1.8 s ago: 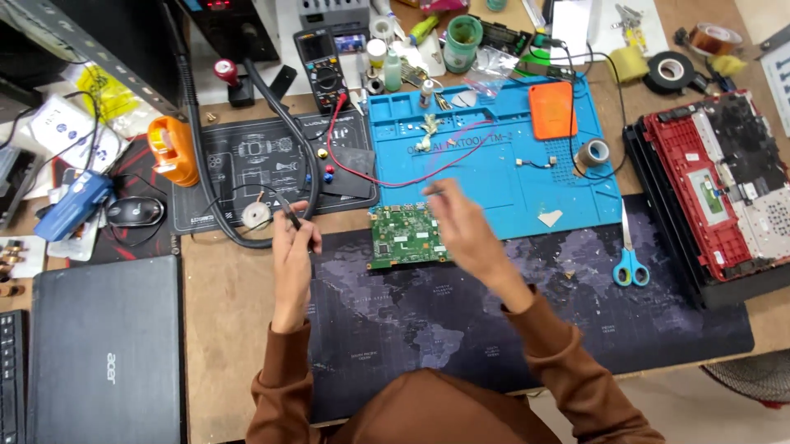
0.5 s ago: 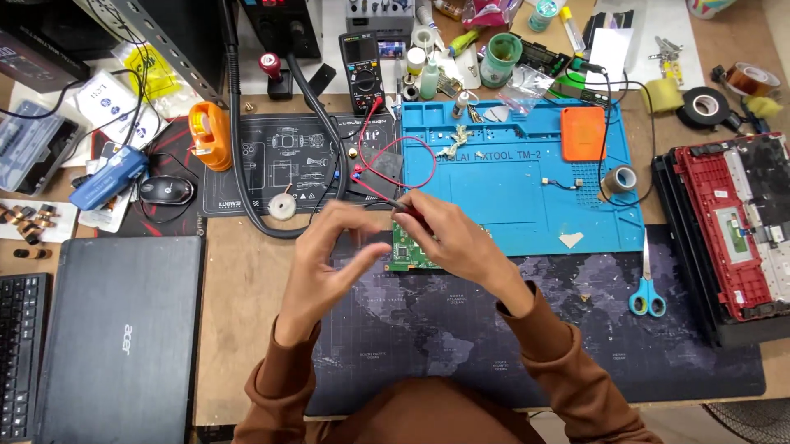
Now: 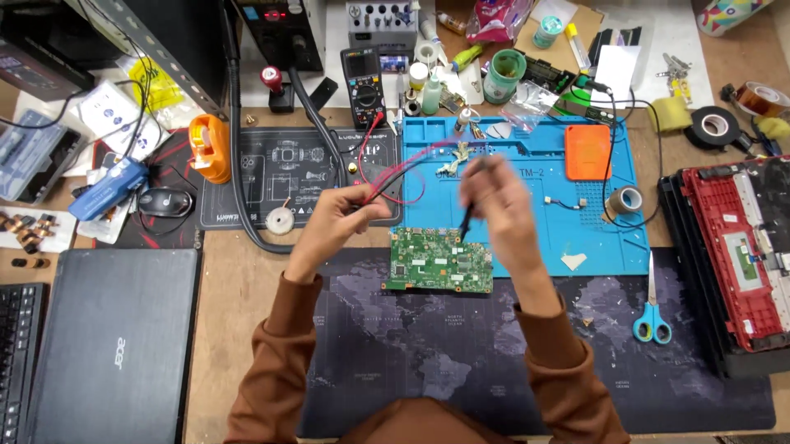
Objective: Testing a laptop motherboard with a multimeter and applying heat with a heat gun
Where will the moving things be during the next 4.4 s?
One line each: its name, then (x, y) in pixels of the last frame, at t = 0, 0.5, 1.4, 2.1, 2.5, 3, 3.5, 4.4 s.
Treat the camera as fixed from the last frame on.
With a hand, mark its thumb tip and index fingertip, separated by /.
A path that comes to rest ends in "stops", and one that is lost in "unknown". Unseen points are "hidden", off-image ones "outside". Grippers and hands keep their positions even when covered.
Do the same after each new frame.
green laptop motherboard: (439, 260) (439, 260) (439, 260) (439, 260) (439, 260) (439, 260) (434, 262) (431, 238)
red multimeter probe: (374, 191) (431, 97) (405, 100) hidden hidden (425, 154) stops
black multimeter probe: (468, 217) (446, 198) hidden hidden hidden (418, 159) stops
left hand: (389, 211)/(385, 215) (322, 108)/(339, 108) (337, 100)/(323, 72) (364, 108)/(351, 98) (362, 107)/(349, 93) (378, 145)/(363, 115) (382, 236)/(391, 234) (359, 207)/(354, 192)
right hand: (476, 174)/(463, 175) (446, 160)/(435, 135) (405, 143)/(414, 109) (417, 163)/(412, 122) (419, 165)/(410, 124) (416, 229)/(416, 189) (433, 298)/(437, 230) (430, 272)/(430, 208)

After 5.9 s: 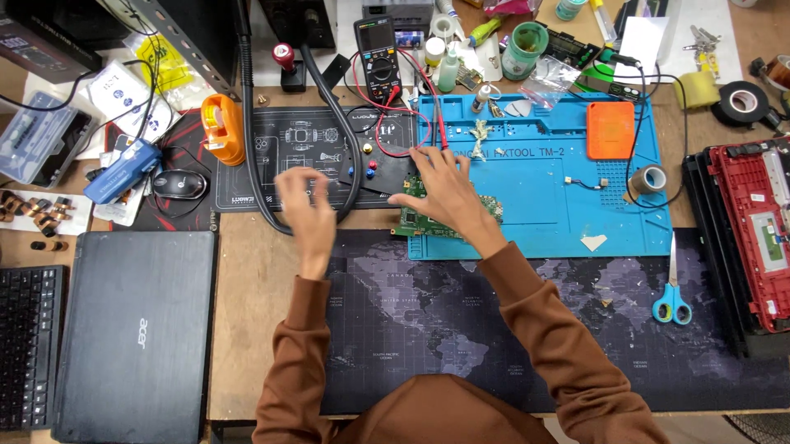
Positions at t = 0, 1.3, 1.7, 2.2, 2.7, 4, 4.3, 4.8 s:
green laptop motherboard: (444, 213) (445, 226) (456, 221) (465, 231) (471, 225) stops
black PCB holder plate with colored knobs: (386, 173) (396, 194) (397, 195) (402, 207) (402, 210) (407, 205) (397, 205) (397, 205)
small flux bottle with white cap: (480, 99) (480, 99) (480, 99) (480, 99) (480, 99) (479, 194) (437, 225) (438, 223)
left hand: (322, 174)/(324, 182) (385, 231)/(387, 177) (390, 225)/(393, 169) (396, 239)/(399, 185) (404, 243)/(404, 186) (395, 242)/(416, 210) (413, 224)/(419, 203) (425, 223)/(429, 216)
right hand: (392, 199)/(410, 153) (403, 244)/(411, 168) (451, 254)/(458, 190) (466, 260)/(465, 198) (465, 213)/(468, 170) (469, 201)/(470, 186) (441, 229)/(442, 206) (447, 223)/(444, 209)

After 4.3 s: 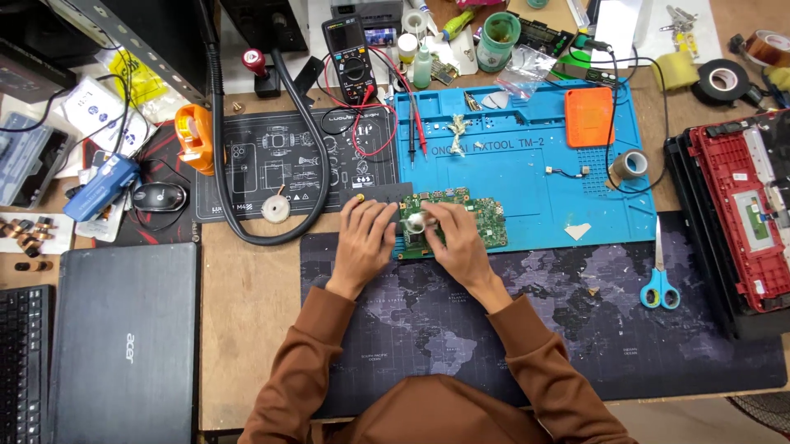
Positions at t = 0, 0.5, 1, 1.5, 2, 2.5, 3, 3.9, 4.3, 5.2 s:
small flux bottle with white cap: (420, 223) (420, 222) (440, 206) (449, 190) (442, 199) stops
left hand: (393, 225)/(398, 203) (406, 222)/(409, 216) (405, 214)/(393, 193) (409, 217)/(398, 199) stops
right hand: (424, 227)/(422, 204) (428, 222)/(423, 208) (436, 214)/(438, 196) (446, 197)/(445, 180) (437, 203)/(439, 194) stops

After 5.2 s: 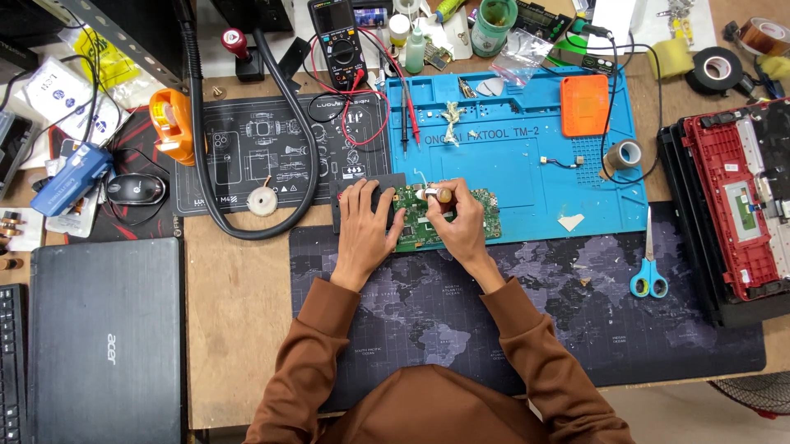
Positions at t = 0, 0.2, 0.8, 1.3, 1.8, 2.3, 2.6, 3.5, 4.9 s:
red multimeter probe: (412, 120) (412, 120) (412, 120) (412, 120) (412, 120) (412, 120) (386, 107) stops
black multimeter probe: (404, 125) (404, 125) (404, 125) (404, 125) (404, 125) (404, 125) (376, 109) stops
small flux bottle with white cap: (438, 195) (437, 196) (460, 177) (523, 161) (519, 161) (516, 161) (516, 159) (509, 158) (509, 158)
left hand: (402, 209)/(391, 192) (402, 208)/(391, 191) (409, 210)/(393, 192) (411, 212)/(393, 193) (416, 190)/(394, 169) (429, 153)/(407, 141) (400, 148)/(376, 136) (395, 125)/(379, 95) (391, 122)/(378, 93)
right hand: (431, 196)/(434, 189) (431, 199)/(434, 191) (457, 186)/(463, 164) (513, 165)/(519, 156) (511, 164)/(520, 147) (502, 169)/(522, 147) (500, 168)/(520, 147) (491, 173)/(505, 162) outside

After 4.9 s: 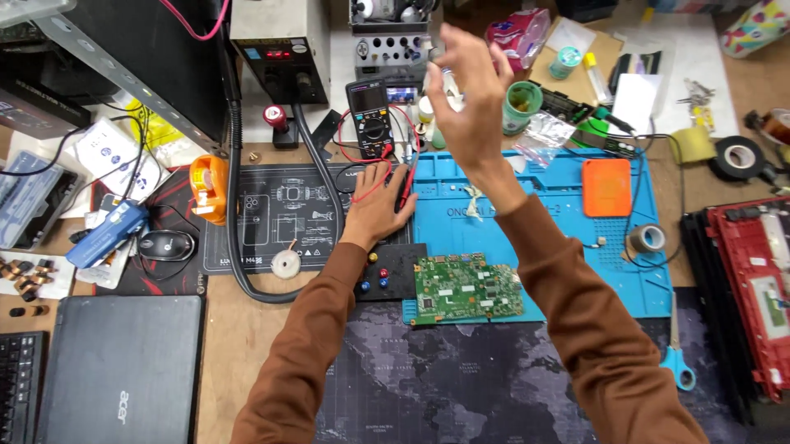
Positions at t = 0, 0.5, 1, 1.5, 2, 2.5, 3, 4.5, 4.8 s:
metal tweezers: (436, 37) (479, 208) (464, 224) (465, 221) (464, 217) (461, 216) (460, 214) hidden (463, 283)
black heat gun with hose: (230, 68) (230, 68) (230, 68) (230, 68) (230, 68) (230, 68) (222, 41) (449, 273) (463, 284)
left hand: (416, 195)/(404, 166) (415, 201)/(405, 169) (403, 237)/(395, 205) (402, 236)/(395, 206) (392, 237)/(387, 213) (260, 143)/(232, 126) (236, 91)/(211, 92) (398, 280)/(405, 261) (382, 292)/(375, 278)
right hand: (435, 71)/(434, 67) (477, 222)/(475, 199) (462, 234)/(462, 217) (461, 243)/(465, 217) (456, 245)/(462, 216) (459, 241)/(460, 217) (459, 236)/(462, 214) (441, 284)/(439, 257) (444, 296)/(458, 278)

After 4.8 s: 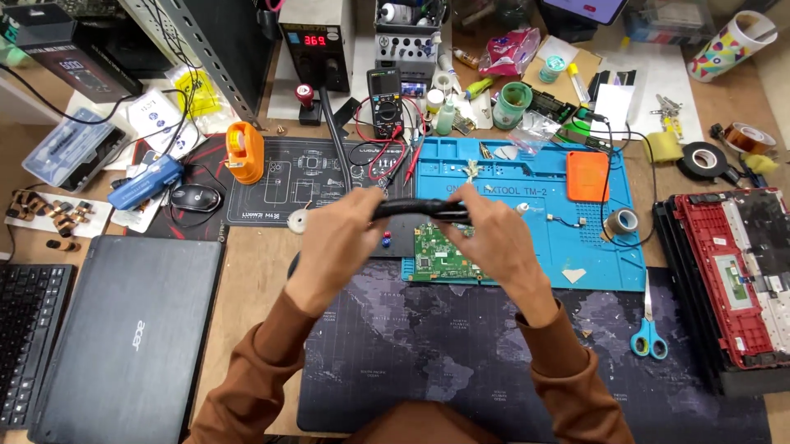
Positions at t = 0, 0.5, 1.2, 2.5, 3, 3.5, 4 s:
small flux bottle with white cap: (520, 210) (520, 210) (520, 210) (569, 194) stops
metal tweezers: (454, 216) (477, 209) (429, 235) (581, 195) (569, 217) (551, 201) (500, 154)
black heat gun with hose: (454, 211) (461, 189) (412, 223) (435, 207) (414, 200) (398, 201) (400, 176)
left hand: (386, 223)/(381, 207) (325, 197)/(309, 181) (435, 260)/(426, 209) (445, 210)/(433, 193) (424, 198)/(410, 184) (406, 200)/(392, 186) (409, 179)/(395, 165)
right hand: (438, 227)/(451, 212) (442, 208)/(462, 204) (395, 245)/(417, 229) (558, 192)/(565, 189) (553, 212)/(566, 210) (543, 204)/(533, 189) (489, 155)/(489, 147)

